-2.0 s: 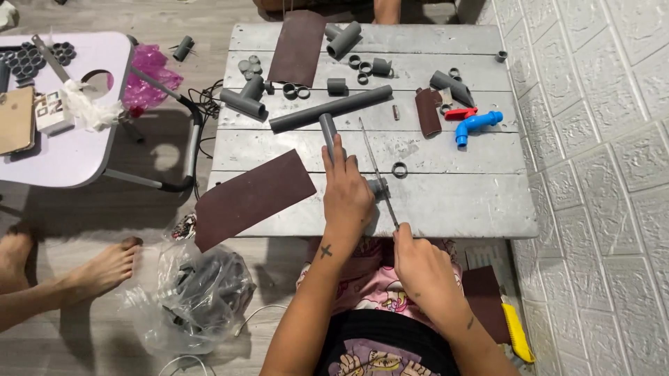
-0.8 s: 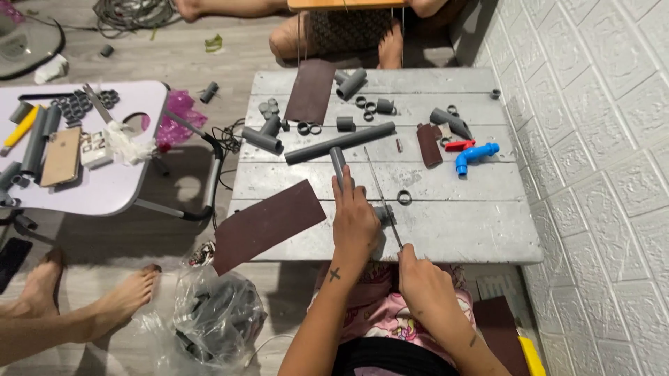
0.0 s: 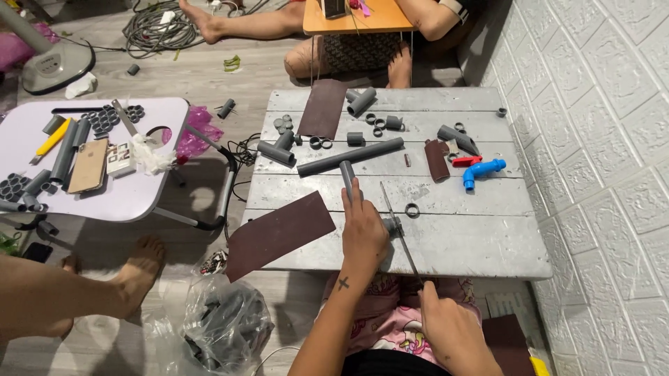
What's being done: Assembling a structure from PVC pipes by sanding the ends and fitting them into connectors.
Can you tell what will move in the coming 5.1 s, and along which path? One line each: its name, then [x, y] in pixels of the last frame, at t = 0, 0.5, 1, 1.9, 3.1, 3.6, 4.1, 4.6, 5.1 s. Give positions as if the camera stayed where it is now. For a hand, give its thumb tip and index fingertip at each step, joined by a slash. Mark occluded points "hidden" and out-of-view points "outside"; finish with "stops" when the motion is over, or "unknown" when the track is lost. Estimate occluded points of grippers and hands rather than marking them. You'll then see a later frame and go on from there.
hacksaw blade: [401, 235] [400, 233] [408, 249] [404, 243] [411, 261] [393, 221] [398, 231] [423, 280] [414, 272]
left hand: [372, 215]/[373, 215] [372, 215]/[373, 215] [371, 214]/[373, 220] [374, 224]/[376, 227] stops
right hand: [422, 301]/[432, 300] [420, 300]/[432, 295] [436, 323]/[438, 301] [427, 310]/[437, 305] [437, 332]/[446, 326] [417, 286]/[427, 287] [422, 297]/[431, 292] [450, 352]/[461, 349] [443, 349]/[453, 345]

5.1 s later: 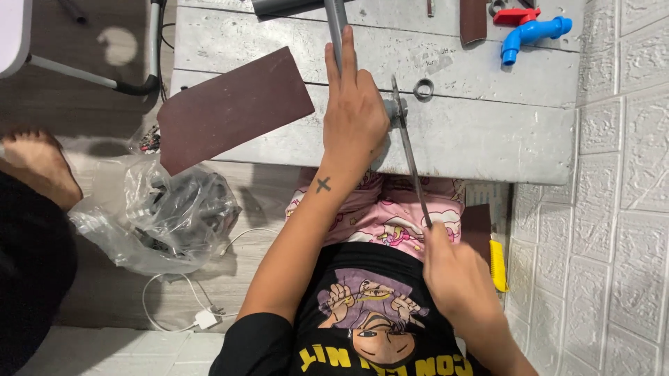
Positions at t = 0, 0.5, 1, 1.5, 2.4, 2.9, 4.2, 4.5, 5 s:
gray PVC pipe with elbow fitting: [345, 63] [348, 50] [354, 4] outside outside outside outside outside outside
hacksaw blade: [411, 155] [397, 74] [403, 40] outside outside outside outside outside outside
left hand: [369, 90]/[372, 94] [370, 84]/[374, 81] [364, 31]/outside outside outside outside outside outside outside
right hand: [427, 240]/[437, 235] [407, 159]/[418, 164] [397, 136]/[403, 139] [423, 20]/[426, 19] [408, 63]/[415, 62] [405, 57]/[407, 53] [376, 55]/[382, 43] [384, 34]/[389, 27] [382, 47]/[379, 45]

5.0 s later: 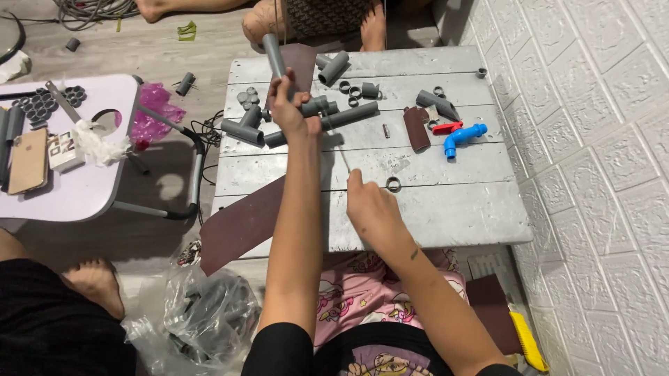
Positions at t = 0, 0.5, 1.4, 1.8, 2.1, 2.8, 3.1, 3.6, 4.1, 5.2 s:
gray PVC pipe with elbow fitting: [285, 84] [301, 85] [277, 80] [295, 78] [292, 73] [293, 73] [292, 76] [285, 76] [290, 80] [294, 80]
hacksaw blade: [337, 134] [341, 108] [330, 120] [337, 96] [334, 97] [335, 98] [333, 99] [331, 110] [334, 118] [333, 103]
left hand: [286, 78]/[277, 84] [296, 81]/[291, 81] [277, 75]/[272, 75] [295, 72]/[289, 78] [293, 70]/[287, 75] [292, 70]/[284, 74] [293, 72]/[284, 77] [286, 71]/[280, 76] [290, 75]/[284, 77] [293, 76]/[287, 77]
right hand: [357, 184]/[356, 183] [352, 168]/[354, 162] [350, 173]/[352, 167] [347, 155]/[353, 145] [348, 153]/[351, 138] [349, 152]/[350, 139] [349, 153]/[350, 138] [349, 159]/[351, 153] [350, 172]/[352, 163] [353, 163]/[354, 160]

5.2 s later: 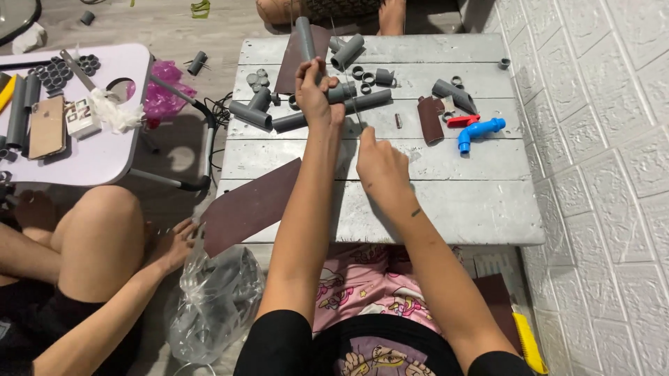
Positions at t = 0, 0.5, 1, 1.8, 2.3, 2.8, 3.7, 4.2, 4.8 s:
gray PVC pipe with elbow fitting: [313, 68] [311, 68] [317, 68] [318, 69] [308, 68] [303, 73] [299, 65] [314, 78] [307, 66]
hacksaw blade: [352, 92] [354, 110] [361, 118] [362, 115] [354, 101] [352, 117] [350, 108] [353, 92] [351, 86]
right hand: [369, 153]/[370, 151] [370, 162]/[373, 150] [374, 165]/[376, 166] [377, 160]/[378, 158] [371, 154]/[371, 140] [367, 163]/[367, 162] [367, 154]/[370, 148] [368, 147]/[368, 133] [363, 146]/[366, 132]

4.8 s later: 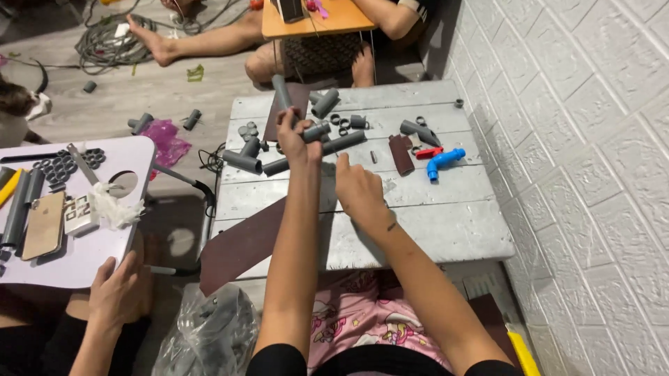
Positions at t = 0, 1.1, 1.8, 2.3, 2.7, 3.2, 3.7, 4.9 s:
hacksaw blade: [329, 127] [328, 140] [329, 125] [334, 126] [338, 136] [334, 147] [329, 145] [336, 118]
right hand: [345, 179]/[348, 166] [349, 185]/[347, 175] [348, 177]/[347, 165] [353, 181]/[350, 169] [354, 186]/[352, 180] [355, 197]/[353, 188] [352, 190]/[350, 181] [348, 174]/[351, 161]

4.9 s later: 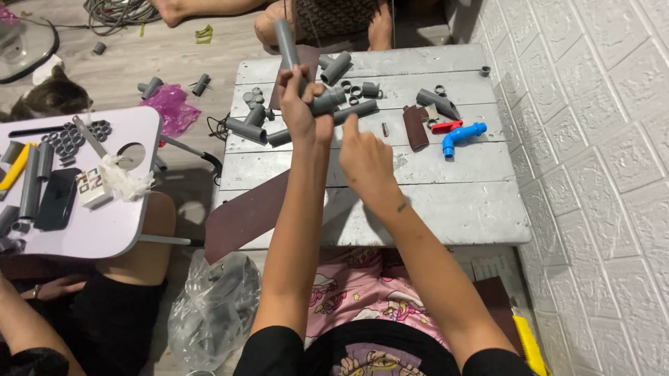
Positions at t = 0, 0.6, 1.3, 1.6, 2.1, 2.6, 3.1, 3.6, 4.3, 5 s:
gray PVC pipe with elbow fitting: [297, 75] [332, 188] [333, 188] [326, 170] [317, 147] [313, 126] [315, 125] [316, 130] [328, 129] [288, 79]
hacksaw blade: [339, 81] [362, 194] [357, 167] [345, 133] [348, 139] [352, 141] [352, 142] [351, 135] [358, 119] [403, 166]
left hand: [293, 73]/[286, 75] [348, 196]/[353, 183] [360, 201]/[347, 192] [343, 167]/[339, 167] [329, 134]/[325, 148] [315, 112]/[317, 138] [317, 115]/[319, 139] [316, 118]/[321, 143] [330, 112]/[329, 132] [288, 60]/[297, 90]
right hand: [351, 145]/[354, 130] [377, 245]/[385, 246] [382, 221]/[390, 239] [370, 195]/[375, 217] [372, 203]/[373, 225] [372, 213]/[378, 225] [369, 211]/[375, 226] [368, 206]/[374, 210] [375, 199]/[377, 208] [429, 240]/[425, 255]

